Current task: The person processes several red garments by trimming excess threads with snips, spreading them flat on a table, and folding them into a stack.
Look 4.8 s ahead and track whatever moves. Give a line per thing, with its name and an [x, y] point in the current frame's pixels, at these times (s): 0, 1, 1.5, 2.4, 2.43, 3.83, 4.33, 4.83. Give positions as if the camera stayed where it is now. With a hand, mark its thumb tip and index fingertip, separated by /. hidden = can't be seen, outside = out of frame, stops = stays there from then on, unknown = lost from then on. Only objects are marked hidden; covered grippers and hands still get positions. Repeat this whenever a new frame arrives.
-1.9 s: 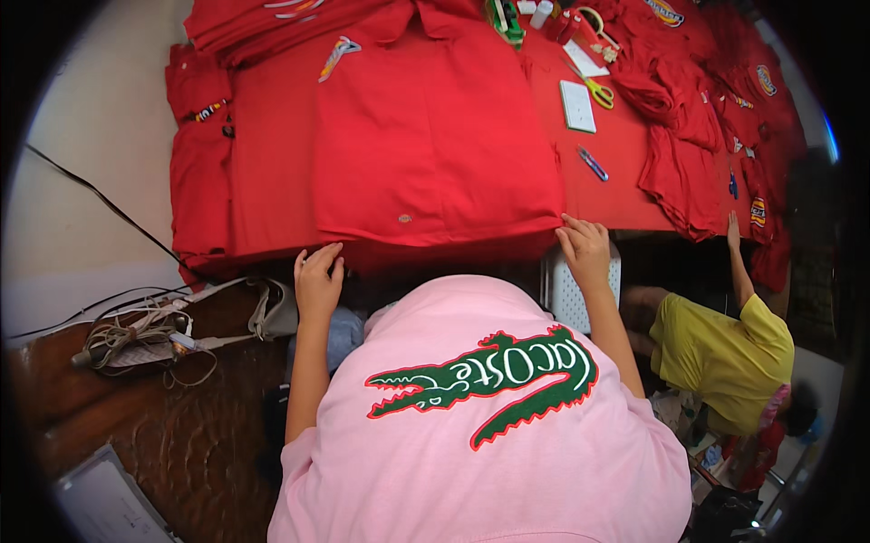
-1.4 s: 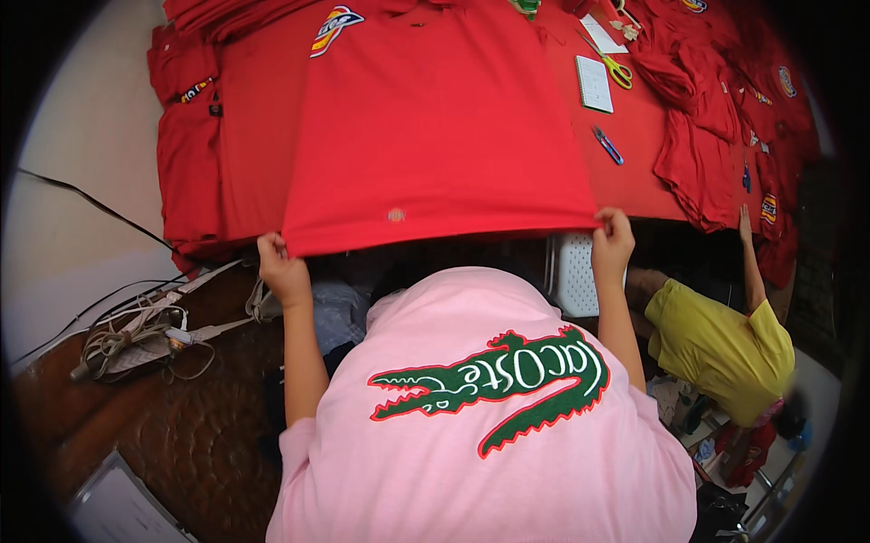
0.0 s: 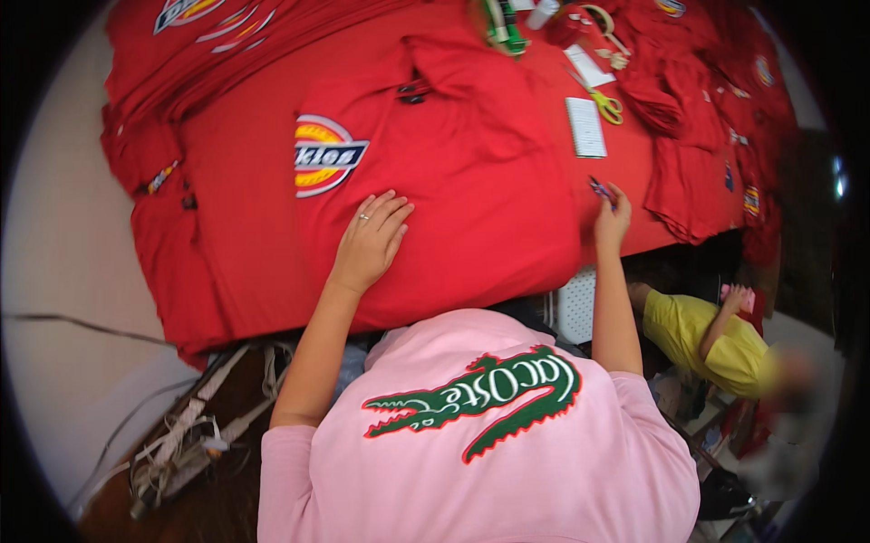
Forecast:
red Dickies shirt: [442, 190] [442, 190] [442, 190] [426, 196] [426, 196] [429, 203] [463, 165] [484, 165]
small red can with white nozzle: [564, 30] [564, 30] [573, 45] [419, 160] [419, 160] [556, 105] stops
left hand: [405, 232]/[409, 206] [312, 265]/[301, 248] [343, 175]/[330, 163] [354, 164]/[346, 171] [355, 165]/[346, 170] [379, 155]/[395, 137] [373, 152]/[390, 162] [381, 162]/[402, 162]
right hand: [605, 195]/[610, 185] [555, 27]/[571, 12] [572, 46]/[587, 41] [424, 172]/[406, 159] [426, 171]/[407, 158] [422, 166]/[419, 142] [382, 201]/[402, 197] [386, 169]/[403, 171]

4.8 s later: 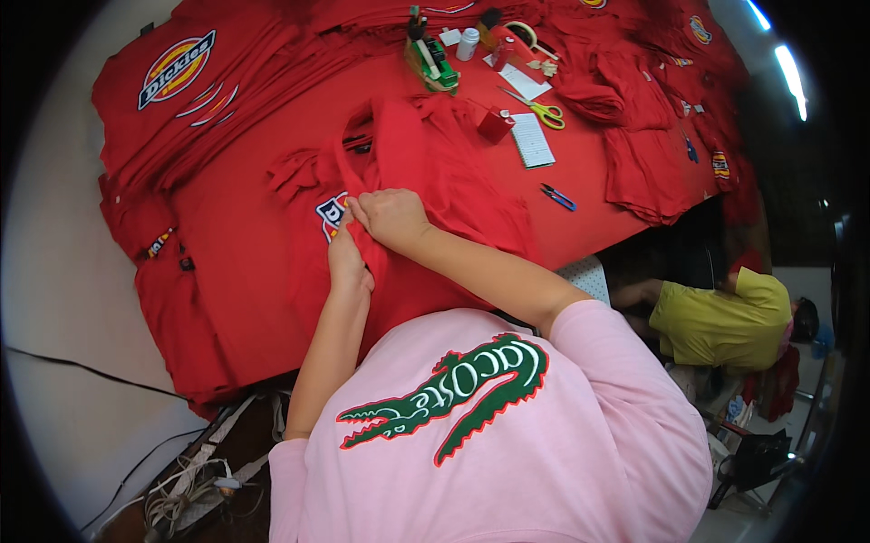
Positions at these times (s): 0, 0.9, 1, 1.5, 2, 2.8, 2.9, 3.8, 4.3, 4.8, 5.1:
red Dickies shirt: [435, 197] [410, 194] [414, 191] [411, 193] [410, 202] [411, 197] [407, 199] [410, 196] [425, 203] [429, 197] [409, 201]
left hand: [344, 212]/[363, 209] [339, 205]/[352, 219] [339, 207]/[351, 219] [349, 222]/[366, 222] [349, 224]/[364, 223] [349, 221]/[364, 225] [335, 220]/[353, 226] [335, 212]/[353, 220] [332, 215]/[353, 218] [347, 213]/[366, 215] [346, 218]/[360, 232]
right hand: [347, 217]/[363, 216] [346, 238]/[360, 233] [348, 234]/[363, 230] [344, 235]/[365, 237] [344, 250]/[366, 249] [345, 242]/[366, 241] [346, 244]/[365, 240] [340, 240]/[363, 242] [345, 225]/[362, 229] [349, 233]/[370, 232] [349, 239]/[366, 242]

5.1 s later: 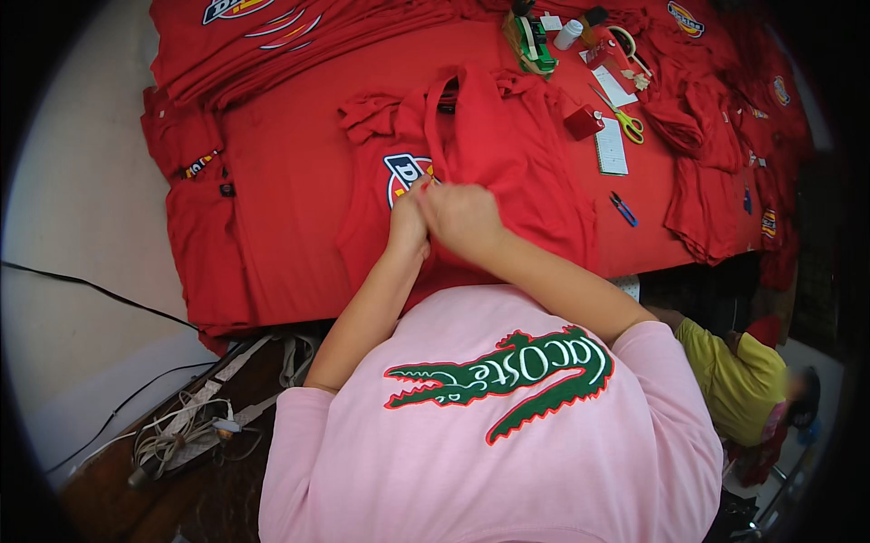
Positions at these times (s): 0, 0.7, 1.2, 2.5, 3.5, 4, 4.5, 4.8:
red Dickies shirt: [489, 174] [463, 214] [489, 180] [498, 180] [505, 164] [467, 211] [486, 186] [466, 211]
left hand: [422, 174]/[433, 191] [418, 165]/[432, 175] [419, 177]/[431, 190] [422, 179]/[434, 186] [416, 181]/[433, 184] [412, 161]/[433, 179] [409, 178]/[423, 190] [380, 156]/[382, 169]
right hand: [422, 197]/[439, 204] [438, 171]/[446, 188] [402, 215]/[429, 215] [416, 208]/[434, 206] [441, 183]/[448, 190] [440, 174]/[450, 188] [417, 220]/[418, 210] [500, 128]/[510, 124]

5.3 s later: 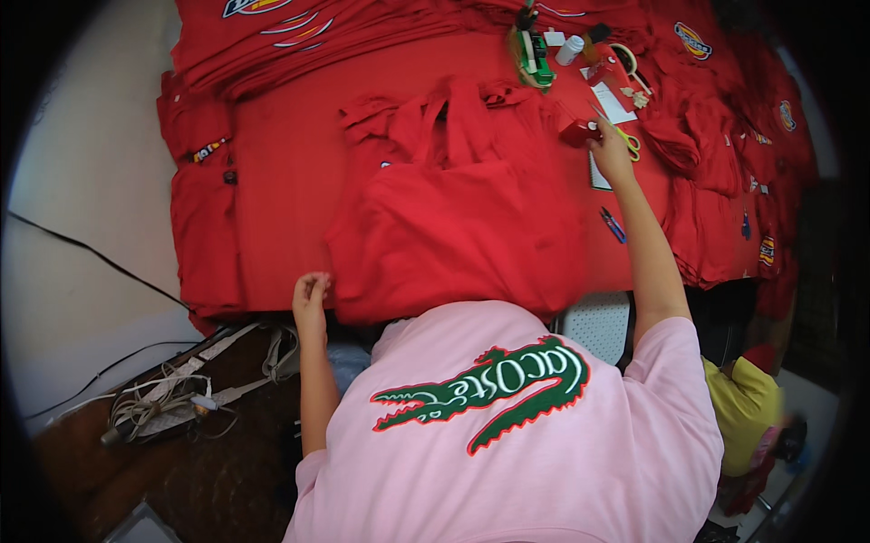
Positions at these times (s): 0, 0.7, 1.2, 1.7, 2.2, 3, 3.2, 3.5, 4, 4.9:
red Dickies shirt: [455, 217] [458, 221] [496, 242] [708, 380] [672, 297] [454, 207] [464, 190] [459, 206] [459, 215] [478, 233]
small red can with white nozzle: [578, 132] [586, 80] stops
left hand: [320, 277]/[322, 275] [342, 328]/[336, 329] [446, 334]/[413, 327] [462, 408]/[481, 363] [106, 390]/[57, 373] [403, 256]/[409, 243] [428, 224]/[415, 194] [409, 217]/[382, 186] [453, 352]/[463, 326] [445, 333]/[448, 307]
right hand: [589, 141]/[592, 122] [589, 81]/[601, 66] [432, 319]/[404, 307] unknown

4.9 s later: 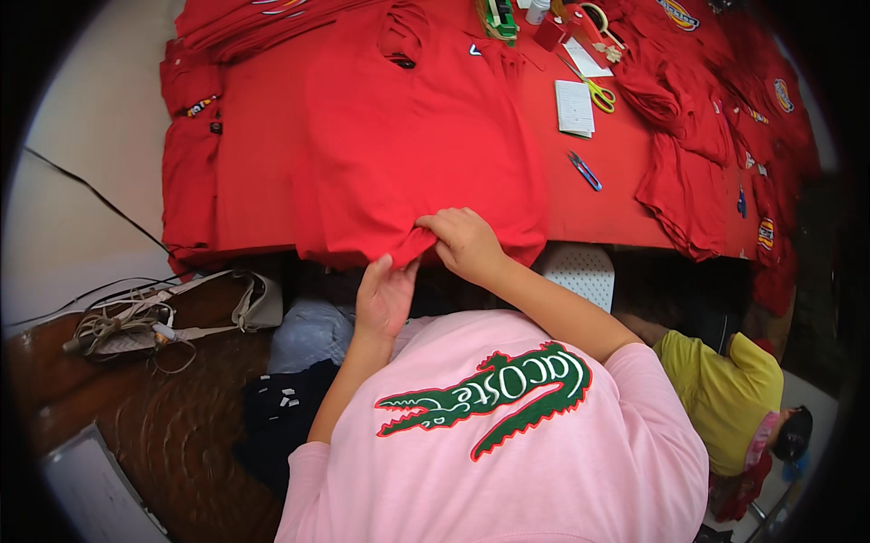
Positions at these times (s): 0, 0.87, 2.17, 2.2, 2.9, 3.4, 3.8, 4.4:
red Dickies shirt: [424, 156] [431, 135] [415, 133] [416, 133] [436, 124] [427, 129] [430, 131] [449, 157]
small red can with white nozzle: [549, 35] [558, 44] [444, 85] [443, 86] [559, 51] [557, 52] [549, 49] [549, 49]
left hand: [385, 254]/[393, 231] [383, 147]/[397, 145] [394, 130]/[398, 128] [394, 130]/[398, 128] [404, 144]/[411, 144] [405, 141]/[412, 141] [402, 137]/[401, 126] [368, 157]/[384, 152]
right hand: [440, 245]/[425, 222] [547, 45]/[574, 44] [438, 106]/[424, 93] [439, 106]/[425, 94] [554, 48]/[570, 47] [553, 52]/[585, 43] [424, 110]/[423, 100] [378, 196]/[385, 186]

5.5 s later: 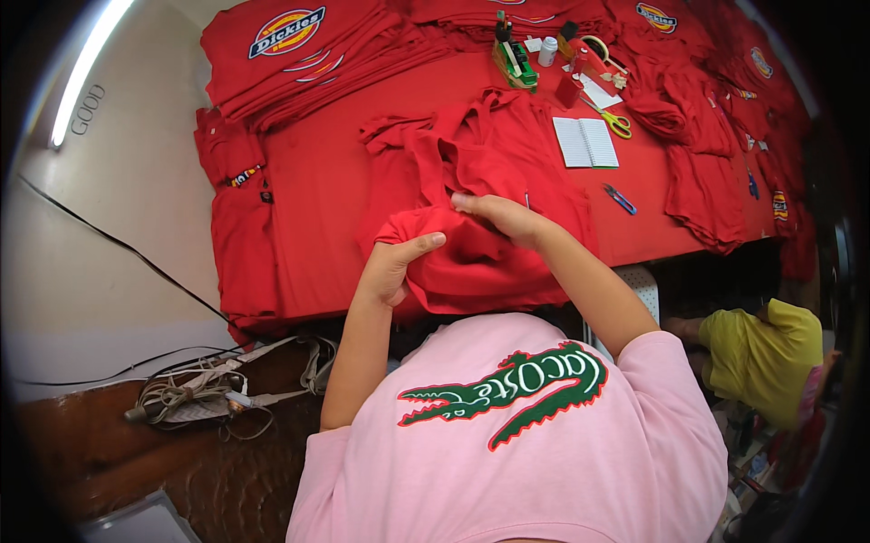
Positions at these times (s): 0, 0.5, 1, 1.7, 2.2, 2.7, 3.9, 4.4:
red Dickies shirt: [476, 238] [468, 245] [487, 213] [502, 200] [503, 217] [482, 231] [491, 205] [479, 226]
left hand: [436, 230]/[443, 215] [399, 187]/[432, 188] [418, 203]/[434, 204] [428, 207]/[443, 206] [420, 212]/[443, 208] [435, 208]/[449, 203] [427, 222]/[445, 217] [385, 212]/[427, 197]
right hand: [457, 194]/[445, 215] [411, 196]/[430, 200] [410, 240]/[424, 238] [433, 217]/[445, 218] [437, 209]/[444, 208] [463, 177]/[476, 188] [420, 243]/[432, 244] [470, 147]/[480, 151]

